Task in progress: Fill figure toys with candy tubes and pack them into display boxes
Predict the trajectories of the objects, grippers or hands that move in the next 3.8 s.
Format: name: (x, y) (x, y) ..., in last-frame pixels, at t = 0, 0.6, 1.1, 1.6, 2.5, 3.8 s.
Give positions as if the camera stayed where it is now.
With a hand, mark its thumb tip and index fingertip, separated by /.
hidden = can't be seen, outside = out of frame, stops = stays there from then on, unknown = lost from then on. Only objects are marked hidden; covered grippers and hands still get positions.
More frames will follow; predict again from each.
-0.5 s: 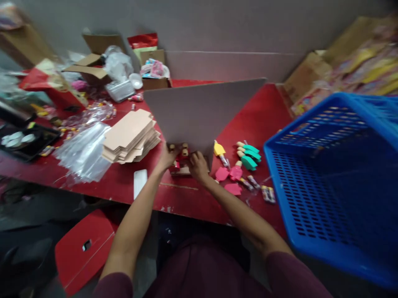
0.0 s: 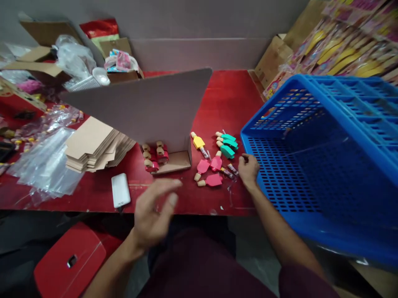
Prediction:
pink figure toy with tan handle: (216, 162) (221, 157) (195, 206) (177, 203) (162, 207) (175, 191)
candy tube with yellow cap: (227, 172) (227, 172) (227, 172) (226, 173) (220, 180) (247, 152)
left hand: (171, 203)/(174, 190) (185, 216)/(186, 201) (196, 198)/(195, 198) (175, 195)/(174, 192) (158, 195)/(159, 197) (170, 176)/(173, 181)
right hand: (241, 156)/(240, 154) (216, 157)/(224, 154) (213, 190)/(210, 184) (224, 179)/(225, 174) (216, 185)/(216, 180) (251, 153)/(246, 145)

